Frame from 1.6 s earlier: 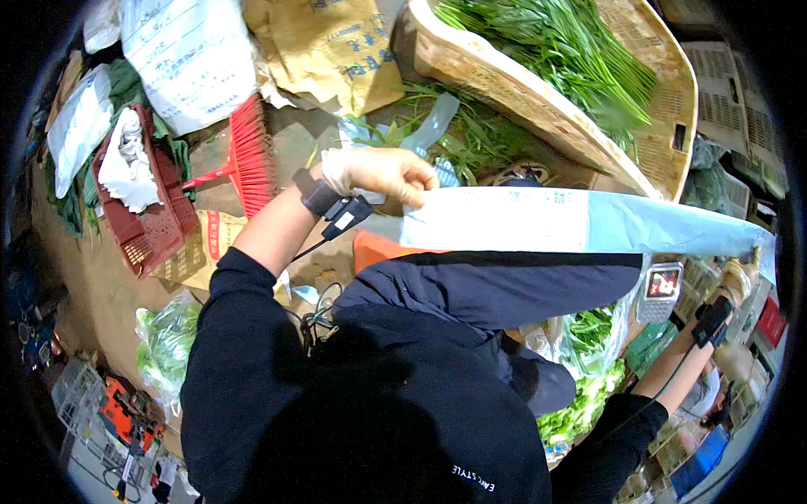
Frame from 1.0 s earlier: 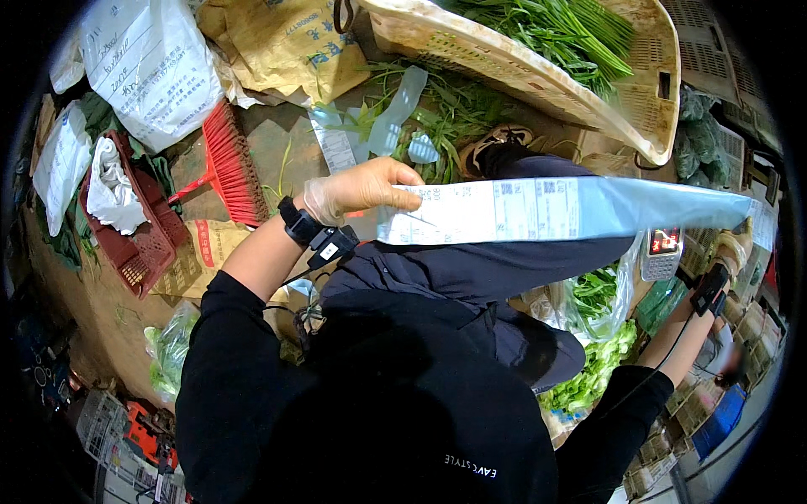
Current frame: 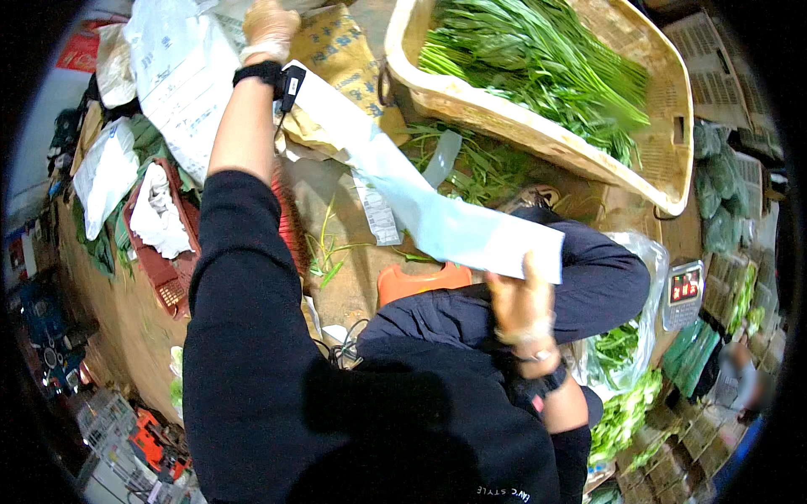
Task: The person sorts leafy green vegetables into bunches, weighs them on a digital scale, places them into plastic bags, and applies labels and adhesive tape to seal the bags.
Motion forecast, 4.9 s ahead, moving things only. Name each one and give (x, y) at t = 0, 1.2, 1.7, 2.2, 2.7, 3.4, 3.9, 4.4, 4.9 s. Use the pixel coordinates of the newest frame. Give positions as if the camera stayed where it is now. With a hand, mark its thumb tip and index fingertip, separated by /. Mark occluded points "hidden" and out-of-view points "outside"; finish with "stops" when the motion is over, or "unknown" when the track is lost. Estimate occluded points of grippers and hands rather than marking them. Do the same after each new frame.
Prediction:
long blue-backed label strip: (410, 195) (388, 154) (373, 131) (375, 156) (379, 161) (371, 156) (367, 156) (399, 209) (393, 193)
left hand: (280, 19)/outside (367, 107)/(377, 109) (334, 64)/(341, 62) (363, 189)/(392, 183) (357, 165)/(382, 158) (331, 120)/(347, 111) (323, 111)/(338, 101) (369, 276)/(392, 271) (341, 255)/(340, 240)
right hand: (532, 248)/(519, 234) (447, 258)/(440, 255) (424, 248)/(419, 248) (423, 243)/(418, 244) (420, 248)/(418, 248) (420, 255)/(416, 254) (413, 260)/(410, 258) (434, 171)/(400, 177) (429, 195)/(415, 172)

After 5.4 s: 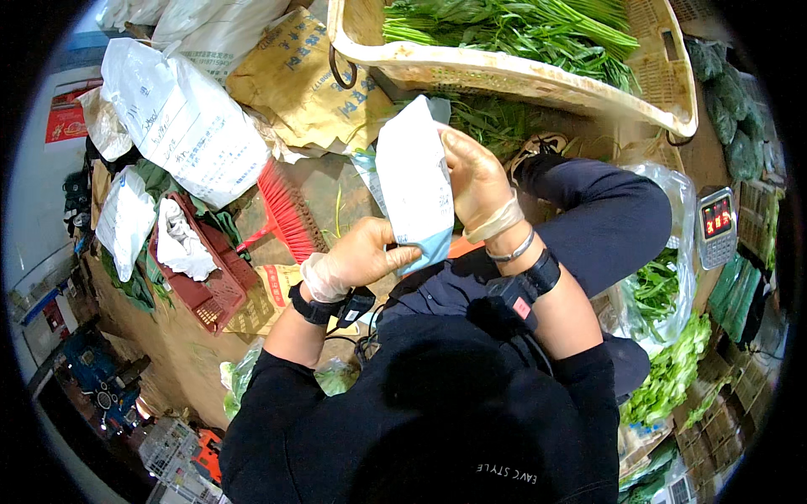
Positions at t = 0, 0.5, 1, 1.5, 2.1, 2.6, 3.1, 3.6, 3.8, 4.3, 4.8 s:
long blue-backed label strip: (414, 183) (461, 175) (479, 170) (474, 168) (408, 190) (322, 160) (285, 200) (406, 185) (380, 180) (362, 109) (357, 114)
left hand: (419, 256)/(423, 245) (406, 284)/(416, 270) (402, 282)/(409, 271) (398, 277)/(404, 261) (363, 107)/(411, 115) (277, 94)/(309, 63) (241, 110)/(254, 117) (394, 199)/(409, 167) (374, 149)/(380, 139) (325, 80)/(325, 83) (388, 218)/(381, 218)
right hand: (445, 134)/(430, 125) (498, 110)/(487, 79) (497, 116)/(509, 78) (480, 148)/(478, 81) (474, 206)/(424, 151) (445, 214)/(417, 193) (419, 238)/(414, 235) (446, 198)/(450, 143) (439, 210)/(450, 151) (428, 208)/(433, 168) (420, 214)/(421, 180)

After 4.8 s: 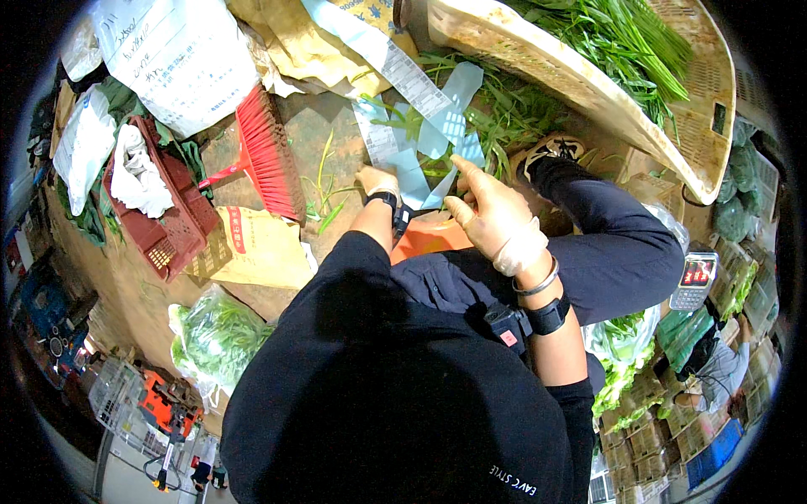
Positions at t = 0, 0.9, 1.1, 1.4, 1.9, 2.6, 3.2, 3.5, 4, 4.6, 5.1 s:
long blue-backed label strip: (391, 154) (442, 307) (528, 260) (559, 273) (542, 263) (545, 271) (557, 266) (538, 238) (536, 254) (513, 227) (491, 175)
left hand: (377, 172)/(368, 171) (396, 224)/(393, 203) (418, 98)/(423, 86) (413, 176)/(455, 188) (472, 119)/(473, 100) (408, 50)/(422, 41) (427, 60)/(443, 48) (470, 121)/(466, 95) (435, 73)/(435, 53) (417, 48)/(415, 34) (413, 66)/(422, 53)
right hand: (449, 203)/(457, 162) (422, 241)/(426, 186) (520, 215)/(515, 208) (523, 211)/(519, 207) (511, 196)/(493, 192) (481, 234)/(470, 211) (482, 226)/(473, 207) (482, 225)/(475, 204) (474, 243)/(464, 215) (473, 237)/(465, 213) (470, 231)/(464, 208)

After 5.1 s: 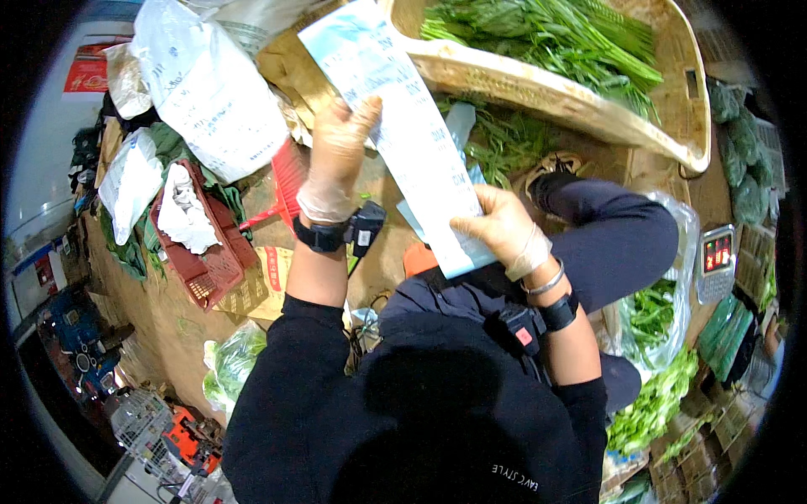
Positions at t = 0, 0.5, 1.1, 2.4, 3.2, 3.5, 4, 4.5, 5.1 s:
long blue-backed label strip: (410, 139) (416, 130) (359, 143) (392, 121) stops
left hand: (376, 98)/(385, 90) (409, 117)/(408, 100) (337, 125)/(343, 109) (361, 178)/(362, 175) (354, 179)/(352, 174) (370, 156)/(354, 136) (405, 152)/(405, 145) (444, 181)/(442, 192) (463, 197)/(455, 198)
right hand: (452, 224)/(447, 208) (449, 219)/(441, 206) (434, 259)/(427, 241) (433, 236)/(428, 219) unknown

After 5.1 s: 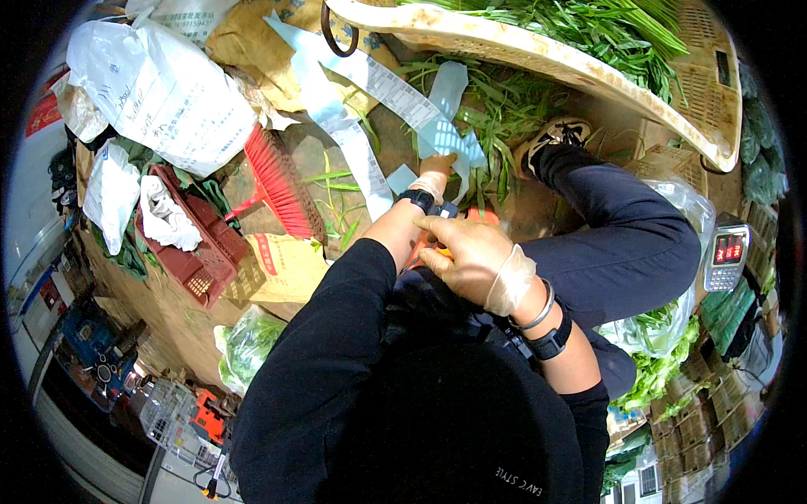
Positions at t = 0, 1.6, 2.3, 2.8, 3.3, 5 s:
bunch of leafy greens: (656, 321) (656, 321) (631, 240) (674, 303) (663, 359) (739, 272)
large clear plastic bag: (678, 312) (678, 312) (678, 312) (694, 299) (706, 403) (651, 342)
left hand: (456, 163)/(448, 164) (686, 296)/(680, 290) (601, 185)/(597, 184) (659, 277)/(669, 264) (707, 336)/(721, 328) unknown
right hand: (426, 250)/(427, 231) (639, 320)/(640, 310) (641, 192)/(630, 188) (666, 275)/(675, 259) (676, 416)/(687, 405) (658, 448)/(659, 446)

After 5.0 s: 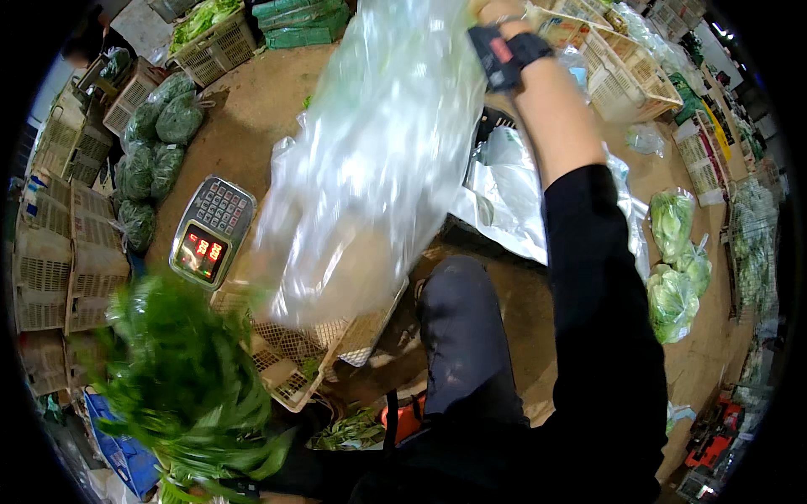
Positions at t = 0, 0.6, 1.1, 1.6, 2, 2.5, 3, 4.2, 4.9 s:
bunch of leafy greens: (189, 384) (244, 402) (255, 404) (248, 396) (261, 411) (307, 445) (314, 487) (318, 430) (313, 423)
large clear plastic bag: (372, 164) (355, 139) (355, 139) (355, 139) (355, 139) (355, 139) (355, 139) (355, 139) hidden
small clear plastic bag: hidden (369, 208) (369, 208) (360, 205) (385, 161) (426, 205) (308, 300) (244, 349) (212, 377)
left hand: (178, 475)/(165, 451) (168, 477)/(164, 459) (165, 475)/(160, 458) (163, 475)/(162, 460) (178, 491)/(170, 474) (205, 498)/(189, 482) (262, 497)/(218, 425) (215, 428)/(195, 395) (196, 419)/(183, 385)
right hand: outside (454, 159)/(461, 154) (357, 213)/(347, 197) (385, 217)/(382, 195) (420, 106)/(412, 110) (487, 234)/(491, 228) (321, 181)/(269, 126) (200, 187)/(209, 152) (315, 272)/(323, 235)

